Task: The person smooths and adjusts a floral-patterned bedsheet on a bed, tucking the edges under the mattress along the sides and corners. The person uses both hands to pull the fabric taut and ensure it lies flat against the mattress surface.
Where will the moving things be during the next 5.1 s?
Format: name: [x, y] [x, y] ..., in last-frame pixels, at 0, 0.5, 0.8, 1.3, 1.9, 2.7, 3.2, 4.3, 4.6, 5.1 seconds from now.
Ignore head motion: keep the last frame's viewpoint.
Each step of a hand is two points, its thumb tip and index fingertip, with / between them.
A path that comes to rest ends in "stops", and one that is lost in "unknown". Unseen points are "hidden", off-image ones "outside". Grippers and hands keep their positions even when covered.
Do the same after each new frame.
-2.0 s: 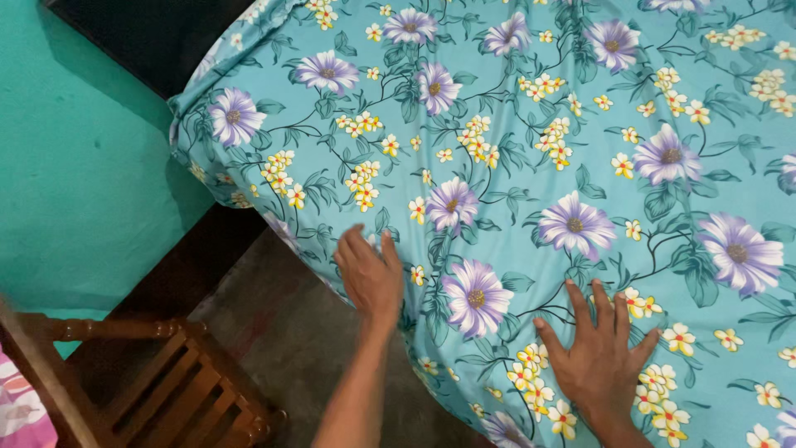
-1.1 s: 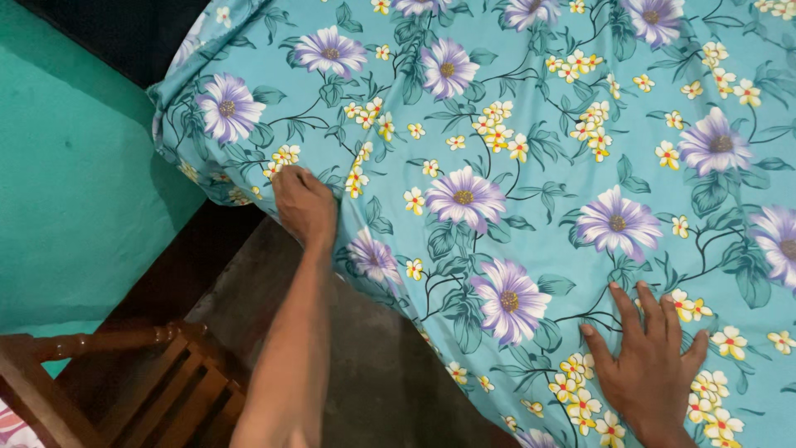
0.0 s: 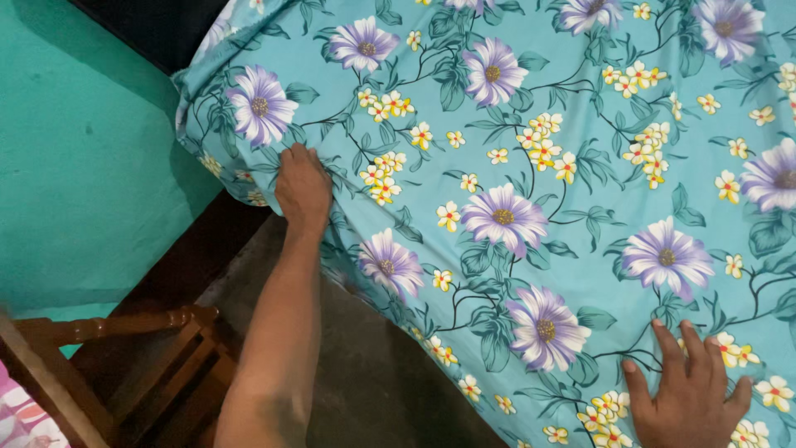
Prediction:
turquoise floral bedsheet: [529, 187] [532, 152] [523, 148] [501, 120] [459, 82] [408, 91] [411, 98] [428, 99] [414, 82] [452, 96]
left hand: [315, 154]/[306, 159] [321, 130]/[298, 137] [320, 131]/[300, 139] [316, 126]/[301, 136] [323, 124]/[299, 138] [291, 118]/[270, 99] [228, 77]/[224, 74] [205, 21]/[193, 21] outside [260, 37]/[246, 52]
right hand: [628, 364]/[663, 341] [627, 363]/[660, 337] [629, 357]/[661, 328] [481, 305]/[479, 252] [378, 188]/[389, 142] [376, 180]/[388, 132] [375, 182]/[388, 135] [378, 178]/[396, 132] stops

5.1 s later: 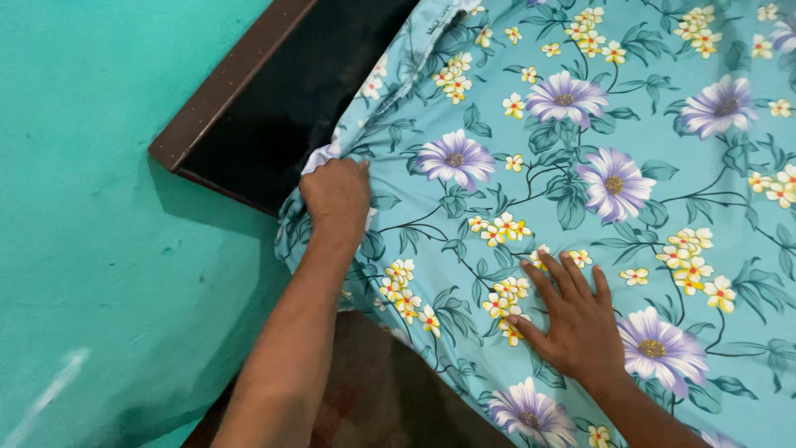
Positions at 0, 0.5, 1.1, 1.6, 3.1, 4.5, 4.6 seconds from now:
turquoise floral bedsheet: [578, 212] [635, 194] [660, 175] [651, 136] outside outside outside
left hand: [366, 166]/[350, 178] [549, 233]/[560, 190] [503, 162]/[488, 125] [504, 155]/[490, 117] [568, 59]/[548, 40] outside outside
right hand: [512, 317]/[529, 262] [514, 317]/[530, 261] [525, 302]/[536, 259] [665, 162]/[676, 124] [630, 52]/[639, 11] [629, 57]/[639, 17] [627, 60]/[639, 19]

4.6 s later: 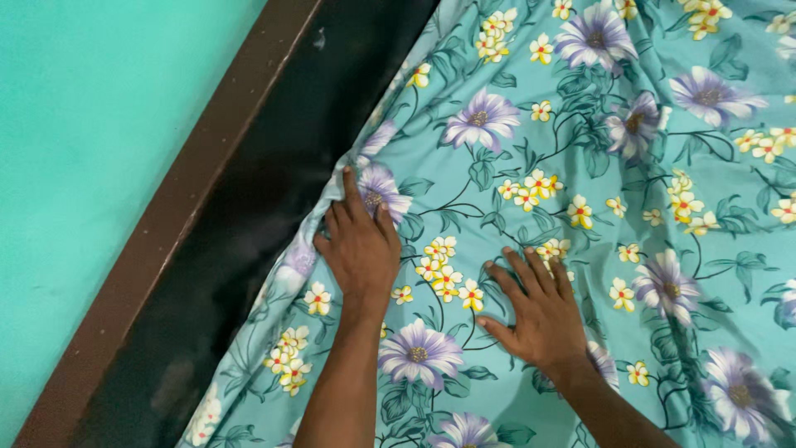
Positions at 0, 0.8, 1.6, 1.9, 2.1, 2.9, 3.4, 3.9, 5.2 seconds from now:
turquoise floral bedsheet: [541, 243] [609, 213] [627, 219] [615, 208] [613, 199] [616, 173] [623, 154] [620, 138] [619, 123]
left hand: [383, 213]/[344, 177] [517, 194]/[495, 162] [518, 192]/[495, 160] [518, 193]/[494, 162] [518, 196]/[493, 162] [518, 199]/[491, 163] [520, 196]/[494, 162] [519, 196]/[491, 160] [523, 173]/[496, 139]
right hand: [480, 318]/[492, 264] [501, 304]/[512, 269] [728, 147]/outside [741, 109]/[750, 103] [789, 67]/[795, 62] [645, 73]/[655, 50] [635, 45]/[644, 16] [692, 73]/[697, 43] [649, 103]/[697, 67]

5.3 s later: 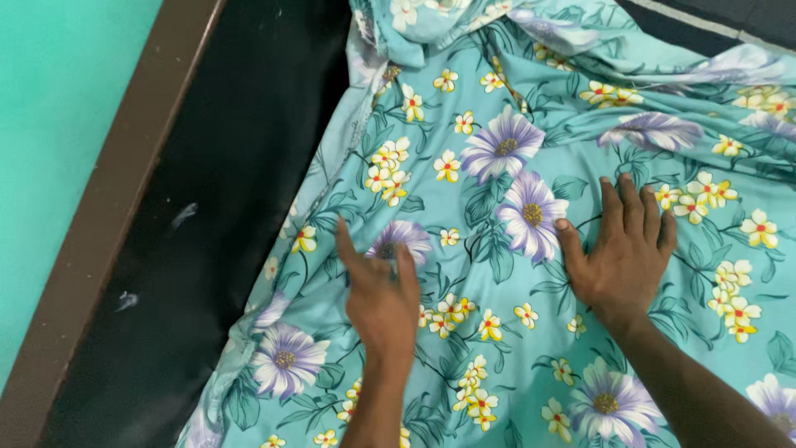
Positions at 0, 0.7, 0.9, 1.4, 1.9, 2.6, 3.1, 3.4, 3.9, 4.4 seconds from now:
turquoise floral bedsheet: [529, 255] [528, 252] [526, 247] [531, 236] [535, 217] [558, 214] [570, 201] [570, 204] [587, 194] [578, 181]
left hand: [404, 252]/[352, 232] [359, 165]/[320, 150] [388, 131]/[318, 99] [396, 91]/[352, 56] [500, 180]/[469, 142] [506, 163]/[471, 139] [524, 149]/[472, 139] [526, 150]/[474, 141] stops
right hand: [561, 225]/[609, 184] [559, 225]/[606, 182] [560, 227]/[604, 186] [559, 223]/[603, 181] [558, 224]/[601, 183] [553, 232]/[606, 183] [549, 233]/[603, 181] [553, 234]/[602, 185] [633, 132]/[704, 43] outside

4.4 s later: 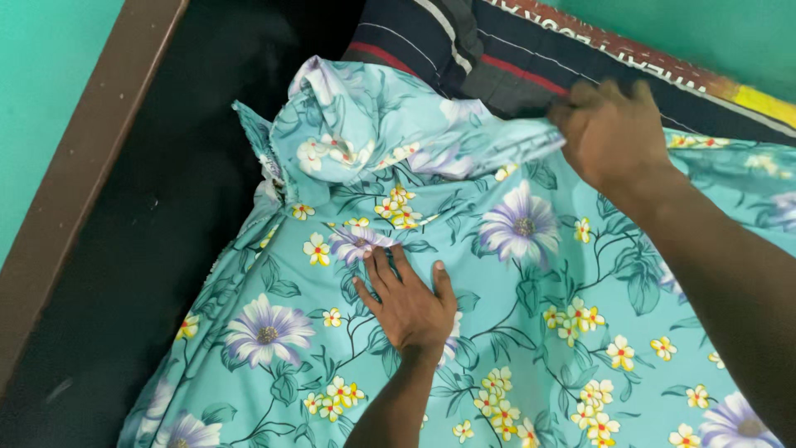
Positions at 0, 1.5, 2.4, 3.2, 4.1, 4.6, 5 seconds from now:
turquoise floral bedsheet: [485, 286] [573, 260] [528, 243] [524, 266] [550, 249] [548, 224] [544, 214]
left hand: [438, 266]/[393, 246] [439, 268]/[391, 246] [441, 265]/[389, 245] [443, 273]/[394, 243] [448, 119]/[437, 94] [444, 14]/[427, 20] [445, 2]/outside
right hand: [578, 135]/[568, 122] [754, 135]/outside [729, 134]/[761, 105] [608, 245]/[641, 223] [612, 254]/[642, 226] [599, 251]/[638, 225] [592, 247]/[636, 223]

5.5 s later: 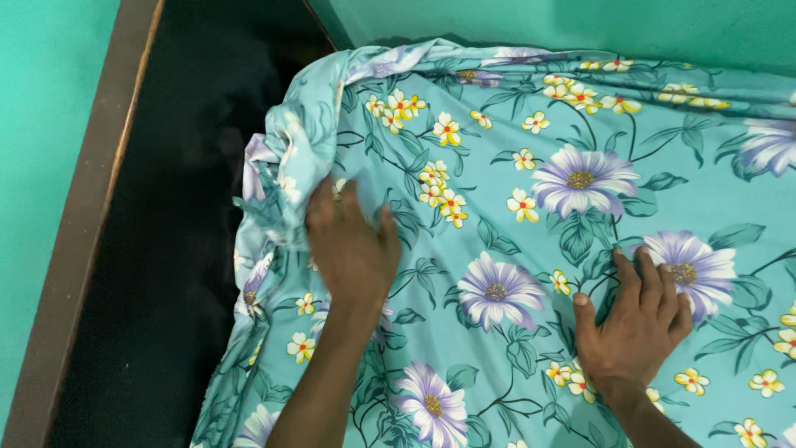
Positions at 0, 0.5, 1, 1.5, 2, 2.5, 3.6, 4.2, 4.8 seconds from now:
turquoise floral bedsheet: [516, 249] [507, 249] [496, 250] [507, 240] [517, 241] [529, 224] [488, 204] [487, 209] [502, 227]
left hand: [387, 213]/[352, 180] [343, 104]/[316, 58] [401, 183]/[371, 148] [354, 86]/[326, 38] [447, 170]/[443, 127] [444, 181]/[428, 133] [443, 183]/[427, 134] [444, 182]/[431, 134] [445, 185]/[431, 140]
right hand: [578, 293]/[622, 256] [575, 291]/[619, 256] [573, 292]/[619, 257] [570, 293]/[619, 255] [564, 291]/[618, 254] [559, 292]/[612, 255] [507, 156]/[515, 110] [479, 145]/[510, 95] [486, 135]/[514, 95]

